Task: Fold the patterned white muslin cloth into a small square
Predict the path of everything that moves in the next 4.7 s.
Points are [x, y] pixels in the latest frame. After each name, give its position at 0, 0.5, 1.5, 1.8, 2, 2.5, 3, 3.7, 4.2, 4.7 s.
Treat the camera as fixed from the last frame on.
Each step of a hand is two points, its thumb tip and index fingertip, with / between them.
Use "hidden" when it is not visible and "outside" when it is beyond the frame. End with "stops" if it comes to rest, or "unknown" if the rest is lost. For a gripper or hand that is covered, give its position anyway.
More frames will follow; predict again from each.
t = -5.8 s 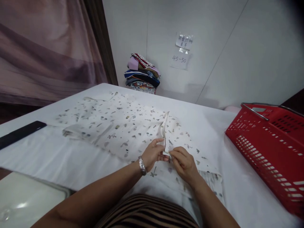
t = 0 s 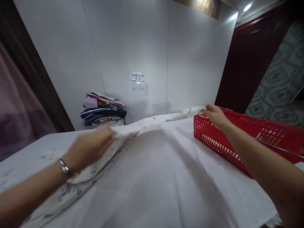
patterned white muslin cloth: [90, 171] [118, 174] [127, 171] [122, 174] [122, 175] [125, 176] [126, 175] [128, 176] [127, 178] [126, 178]
left hand: [115, 138]/[113, 139] [148, 214]/[147, 217] [151, 202]/[149, 201] [144, 212]/[143, 209] [122, 191]/[123, 194] [101, 163]/[100, 173] [78, 193]/[76, 205] [94, 194]/[93, 201] [79, 213]/[76, 206] [89, 220]/[99, 214]
right hand: [200, 110]/[202, 110] [222, 171]/[218, 168] [160, 206]/[153, 192] [151, 207]/[145, 201] [153, 214]/[144, 213] [154, 217]/[144, 217] [155, 217]/[146, 216] [155, 219]/[143, 220] [151, 225]/outside [153, 224]/outside

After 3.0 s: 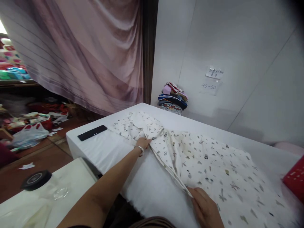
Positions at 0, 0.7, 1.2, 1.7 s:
left hand: [151, 140]/[149, 145] [157, 146]/[156, 150] [150, 150]/[149, 146] [154, 157]/[157, 160]
right hand: [194, 199]/[187, 191] [195, 200]/[185, 190] [190, 201]/[180, 195] [190, 202]/[180, 195]

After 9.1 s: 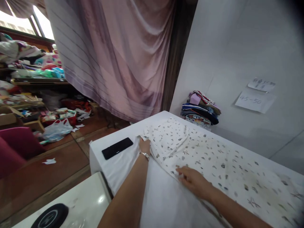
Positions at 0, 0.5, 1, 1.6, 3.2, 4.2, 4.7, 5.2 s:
patterned white muslin cloth: [211, 160] [203, 150] [200, 152] [197, 150] [209, 157] [192, 145] stops
left hand: [150, 139]/[147, 136] [143, 134]/[145, 132] [140, 135]/[138, 132] [142, 134]/[139, 131] [129, 129]/[131, 132] [135, 134]/[138, 136] [136, 133]/[138, 135] [130, 133]/[132, 136]
right hand: [181, 177]/[174, 171] [144, 133]/[144, 132] [149, 132]/[147, 131] [143, 130]/[142, 132] [177, 151]/[173, 148] [160, 124]/[161, 125] [162, 126]/[166, 127] [163, 114]/[163, 115]

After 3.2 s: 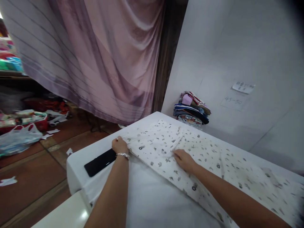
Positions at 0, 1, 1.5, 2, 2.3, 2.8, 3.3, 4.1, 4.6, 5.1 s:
patterned white muslin cloth: [209, 161] [190, 148] [190, 148] [188, 148] [189, 149] [189, 148] [187, 148] [186, 147] [186, 148] [177, 144]
left hand: [119, 136]/[122, 139] [128, 142]/[131, 143] [128, 140]/[131, 143] [121, 141]/[123, 144] [122, 140]/[124, 142] [122, 140]/[124, 141] [121, 140]/[123, 142] [117, 141]/[119, 143] stops
right hand: [176, 157]/[171, 154] [154, 127]/[155, 128] [157, 129]/[160, 130] [157, 116]/[157, 117] [154, 125]/[155, 124] [149, 130]/[147, 128] [148, 130]/[147, 130] [143, 131]/[141, 130] [143, 128]/[141, 126] unknown

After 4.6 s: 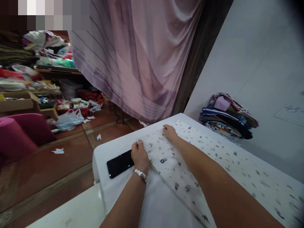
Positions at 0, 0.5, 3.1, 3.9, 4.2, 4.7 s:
patterned white muslin cloth: [228, 170] [221, 165] [258, 204] outside outside outside
left hand: [141, 140]/[143, 142] [143, 140]/[145, 142] [148, 136]/[148, 136] outside outside outside

